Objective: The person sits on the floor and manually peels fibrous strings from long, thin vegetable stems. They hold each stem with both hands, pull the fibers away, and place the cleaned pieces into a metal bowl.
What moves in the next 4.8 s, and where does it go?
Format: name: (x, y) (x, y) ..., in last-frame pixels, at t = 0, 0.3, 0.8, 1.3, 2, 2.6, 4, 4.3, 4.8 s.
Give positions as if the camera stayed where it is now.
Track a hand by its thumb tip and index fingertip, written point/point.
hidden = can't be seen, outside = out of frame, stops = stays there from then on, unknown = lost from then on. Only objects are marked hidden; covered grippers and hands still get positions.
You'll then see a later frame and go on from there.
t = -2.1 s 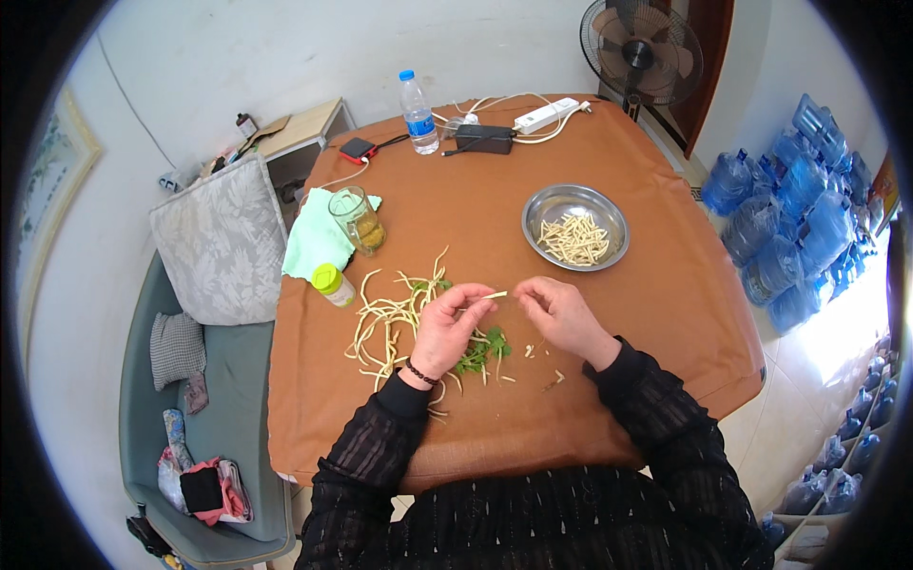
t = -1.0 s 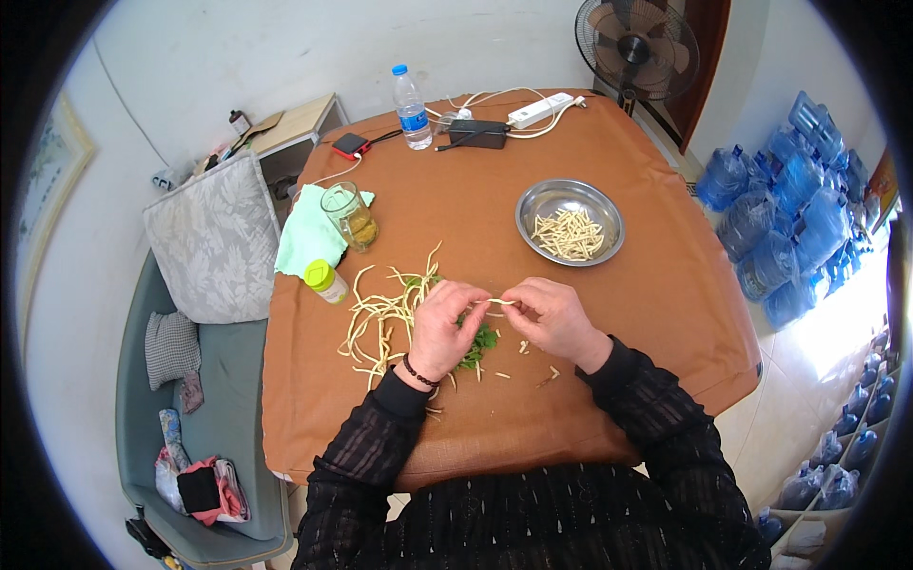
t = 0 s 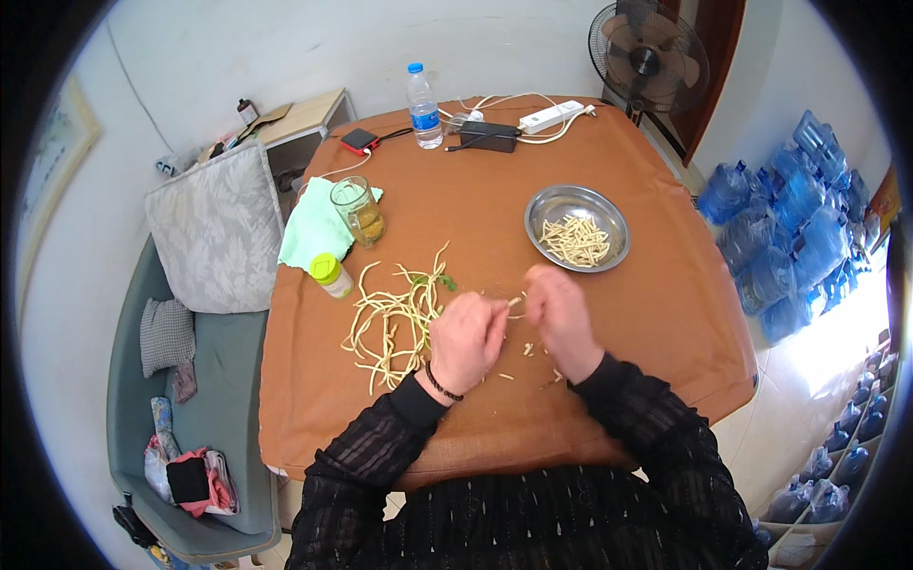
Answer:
long pale vegetable stem: (511, 302) (485, 282) (496, 297) (500, 294) (509, 299) (514, 291) (495, 303) (497, 302) (486, 305)
left hand: (502, 312)/(500, 308) (480, 297)/(485, 282) (494, 307)/(495, 297) (486, 301)/(483, 296) (495, 312)/(493, 308) (504, 311)/(501, 308) (492, 311)/(492, 301) stops
right hand: (538, 280)/(529, 282) (585, 225)/(588, 215) (521, 296)/(515, 291) (525, 295)/(519, 290) (525, 303)/(534, 304) (522, 285)/(523, 290) (516, 295)/(518, 301) (510, 307)/(516, 307) (501, 319)/(509, 320)

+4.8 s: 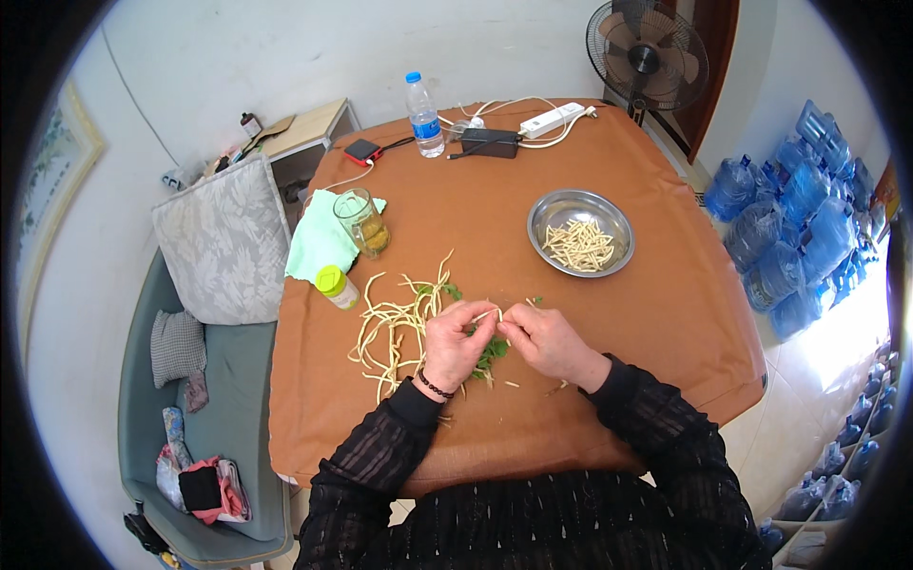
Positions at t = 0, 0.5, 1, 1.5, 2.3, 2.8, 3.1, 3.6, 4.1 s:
long pale vegetable stem: (488, 313) (467, 286) (494, 310) (499, 300) (498, 306) (511, 316) (498, 305) (496, 310) (505, 302)
left hand: (493, 316)/(492, 307) (462, 290)/(473, 289) (486, 306)/(495, 288) (485, 305)/(492, 307) (484, 306)/(491, 306) (500, 328)/(501, 324) (487, 308)/(489, 312) (494, 316)/(497, 320) (491, 316)/(491, 308)
right hand: (503, 327)/(512, 328) (565, 252)/(564, 249) (502, 318)/(503, 311) (570, 255)/(561, 273) (519, 316)/(512, 311) (525, 300)/(532, 302) (595, 238)/(596, 229) (508, 317)/(510, 309) (525, 300)/(525, 296)

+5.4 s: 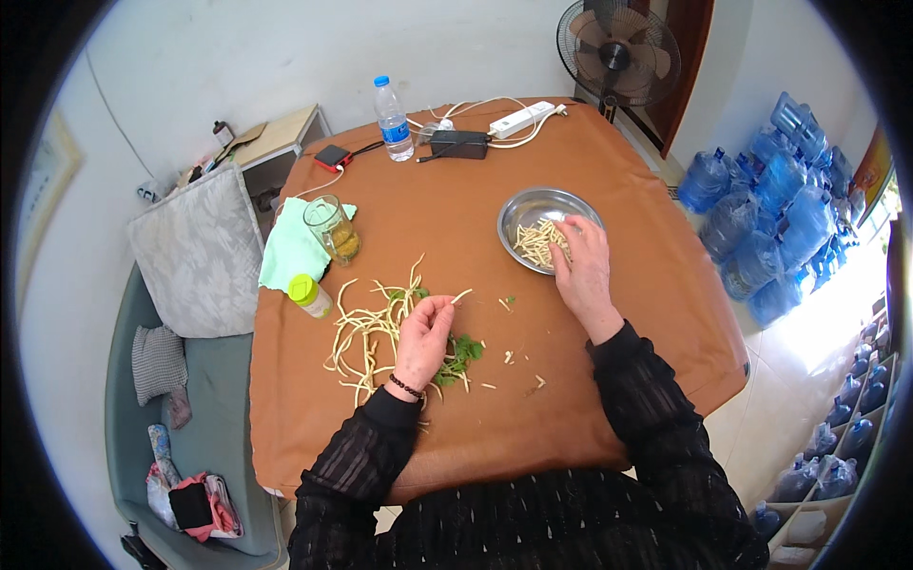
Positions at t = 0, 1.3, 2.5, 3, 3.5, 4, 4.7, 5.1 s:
long pale vegetable stem: (459, 296) (482, 309) (461, 316) (470, 323) (468, 319) hidden hidden hidden
left hand: (452, 307)/(455, 302) (473, 324)/(471, 320) (463, 316)/(463, 314) (468, 328)/(464, 327) (462, 324)/(462, 321) (472, 356)/(480, 349) (469, 345)/(467, 339) (425, 295)/(423, 298)
right hand: (556, 240)/(559, 228) (489, 311)/(498, 305) (484, 315)/(483, 306) (477, 324)/(480, 331) (476, 325)/(484, 327) (488, 354)/(504, 363) (483, 346)/(494, 343) (487, 529)/(507, 511)

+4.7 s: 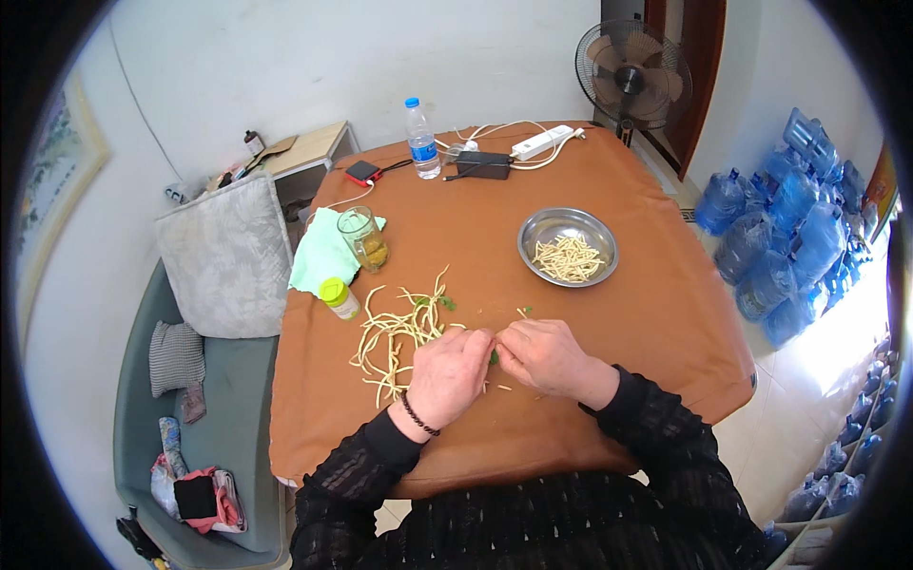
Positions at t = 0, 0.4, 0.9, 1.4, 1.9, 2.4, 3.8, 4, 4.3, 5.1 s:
long pale branched vegetable stem: hidden hidden hidden hidden hidden (425, 294) (474, 315) (477, 312) stops
left hand: (489, 347)/(488, 341) (451, 303)/(448, 306) (490, 329)/(496, 309) (465, 316)/(473, 302) (467, 325)/(474, 317) (417, 299)/(422, 293) (459, 329)/(458, 319) (447, 330)/(450, 317) (457, 332)/(465, 292) (460, 317)/(471, 320)
right hand: (502, 349)/(512, 347) (497, 519)/(518, 502) (505, 334)/(494, 321) (563, 254)/(559, 246) (580, 256)/(582, 256) (584, 240)/(587, 236) (509, 299)/(507, 299) (528, 285)/(518, 292) (521, 292)/(507, 301) (562, 265)/(547, 282)

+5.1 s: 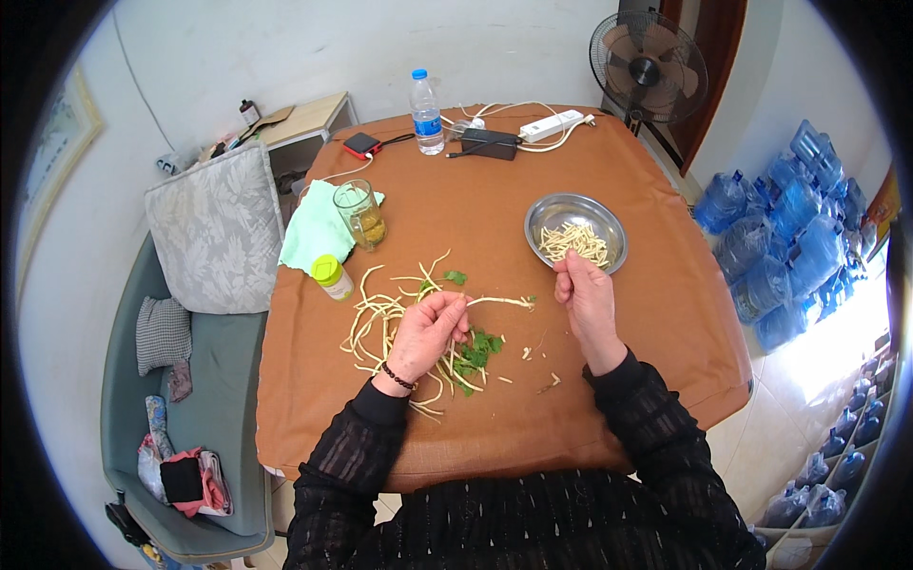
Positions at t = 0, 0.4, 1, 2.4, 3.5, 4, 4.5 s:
long pale branched vegetable stem: (485, 299) (483, 300) (485, 303) (486, 313) (461, 307) (460, 305) (445, 288)
left hand: (462, 303)/(473, 306) (463, 307)/(472, 306) (467, 312)/(474, 308) (481, 323)/(486, 317) (446, 295)/(450, 294) (445, 296)/(454, 292) (422, 284)/(433, 285)
right hand: (572, 254)/(554, 270) (513, 307)/(513, 293) (511, 313)/(513, 307) (498, 327)/(502, 321) (482, 340)/(480, 343) (476, 334)/(476, 337) (501, 317)/(495, 324)

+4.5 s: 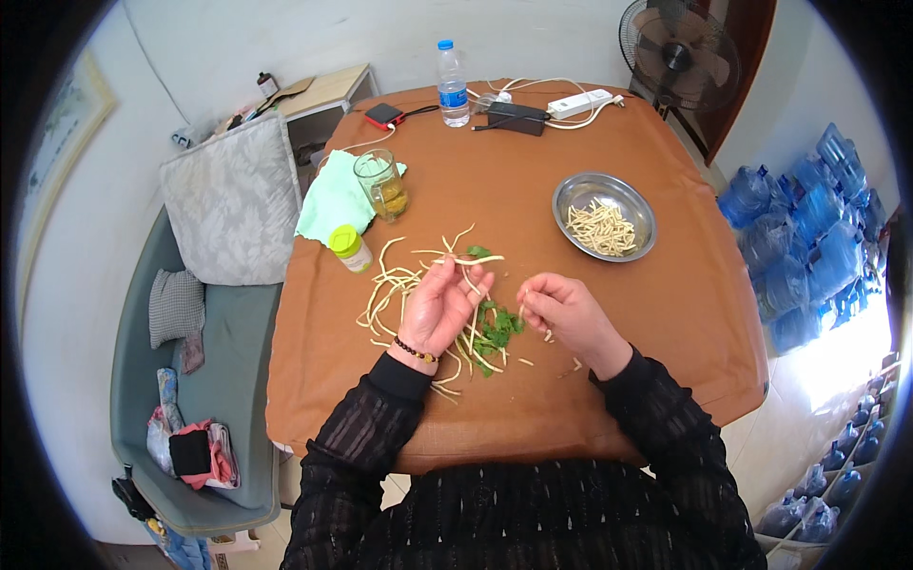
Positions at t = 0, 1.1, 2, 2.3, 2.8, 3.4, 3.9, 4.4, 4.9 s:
long pale branched vegetable stem: (468, 264) (504, 283) (508, 314) (538, 302) (517, 297) (526, 306) (520, 295) (519, 301) (513, 310)
left hand: (445, 259)/(456, 261) (486, 285)/(491, 279) (489, 281)/(498, 283) (525, 311)/(535, 319) (521, 313)/(530, 315) (524, 330)/(527, 331) (503, 305)/(509, 316) (511, 307)/(519, 311) (511, 321)/(509, 319)
right hand: (525, 298)/(519, 304) (513, 288)/(505, 292) (558, 267)/(550, 267) (544, 278)/(538, 276) (532, 295)/(529, 290) (544, 295)/(535, 298) (544, 290)/(535, 283) (531, 300)/(525, 300) (525, 311)/(528, 307)

